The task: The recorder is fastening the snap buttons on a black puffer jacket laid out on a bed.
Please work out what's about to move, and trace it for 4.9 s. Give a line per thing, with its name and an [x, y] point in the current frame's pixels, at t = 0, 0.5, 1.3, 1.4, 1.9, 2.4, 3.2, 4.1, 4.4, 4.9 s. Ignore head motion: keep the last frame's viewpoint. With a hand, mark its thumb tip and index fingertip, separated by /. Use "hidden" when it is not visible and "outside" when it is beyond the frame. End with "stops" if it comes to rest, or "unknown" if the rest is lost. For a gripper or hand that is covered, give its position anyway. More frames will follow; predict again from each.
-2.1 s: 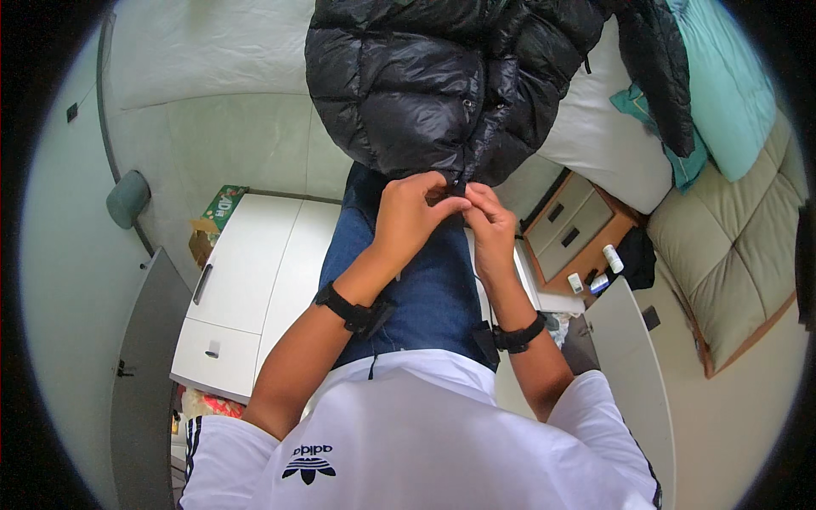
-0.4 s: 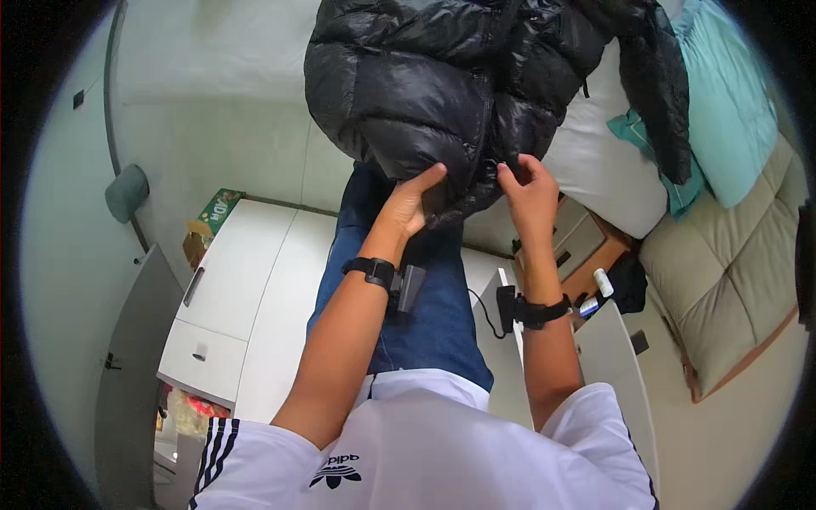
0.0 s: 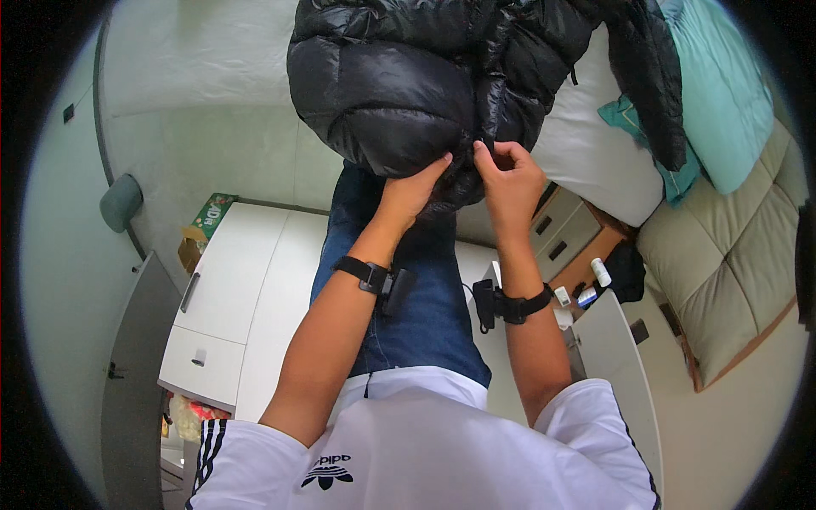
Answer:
black puffer jacket: [440, 70] [439, 68] [433, 48] [429, 45] [445, 34] [456, 28] [475, 16] [456, 20] [455, 19] [461, 15]
left hand: [448, 157]/[444, 147] [439, 155]/[435, 141] [434, 148]/[426, 136] [422, 159]/[412, 157] [442, 69]/[402, 55] [441, 63]/[430, 61] [445, 62]/[434, 75] [449, 78]/[416, 73] [445, 78]/[420, 74] [454, 78]/[429, 76]
right hand: [480, 146]/[490, 152] [473, 140]/[480, 135] [455, 130]/[458, 124] [463, 115]/[475, 107] [475, 88]/[484, 100] [479, 93]/[490, 111] [468, 78]/[478, 90] [459, 90]/[454, 89] [469, 95]/[465, 96] [459, 81]/[466, 89]

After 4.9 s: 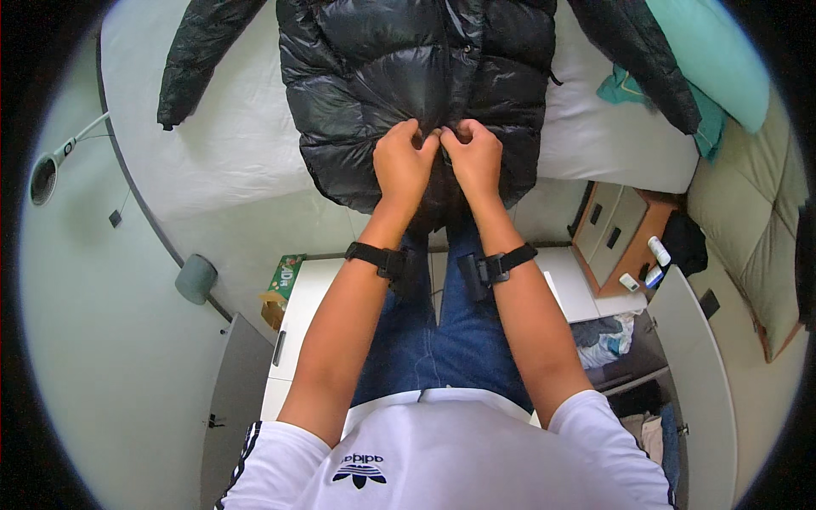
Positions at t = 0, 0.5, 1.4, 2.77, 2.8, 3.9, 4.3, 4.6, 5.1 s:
black puffer jacket: [418, 64] [421, 65] [421, 69] [425, 58] [425, 58] [422, 54] [422, 54] [424, 52] [426, 32]
left hand: [436, 131]/[415, 137] [431, 139]/[412, 149] [447, 129]/[417, 145] [437, 46]/[402, 52] [437, 46]/[406, 54] [426, 62]/[407, 57] [438, 56]/[413, 65] [430, 55]/[407, 62] [431, 56]/[410, 67]
right hand: [445, 129]/[456, 131] [444, 133]/[450, 133] [455, 145]/[438, 136] [446, 57]/[457, 65] [446, 55]/[456, 62] [434, 61]/[434, 62] [434, 67]/[430, 64] [446, 68]/[430, 65] [444, 3]/[466, 1]

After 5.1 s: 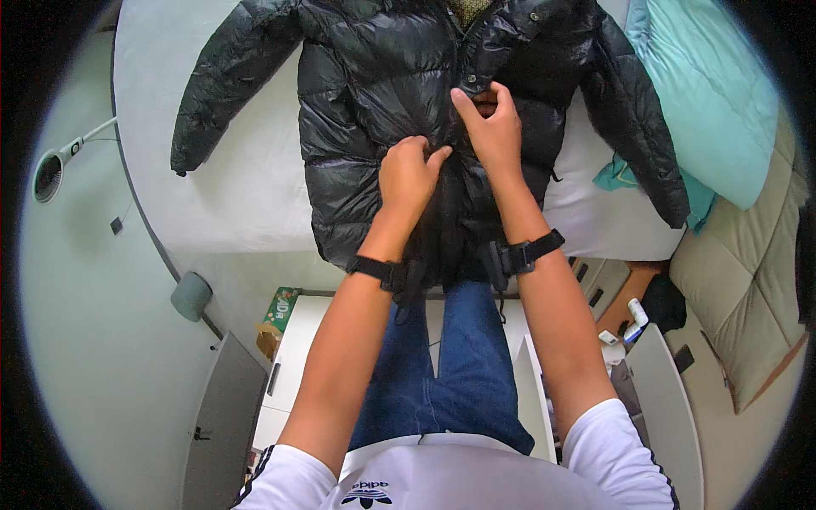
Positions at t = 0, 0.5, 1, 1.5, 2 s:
black puffer jacket: [440, 121] [433, 102] [438, 91] [436, 87] [435, 81]
left hand: [442, 147]/[421, 155] [453, 67]/[412, 72] [435, 65]/[421, 64] [436, 67]/[424, 72] [441, 64]/[423, 75]
right hand: [461, 94]/[482, 88] [469, 79]/[475, 85] [452, 63]/[465, 76] [445, 75]/[450, 76] [457, 81]/[438, 73]

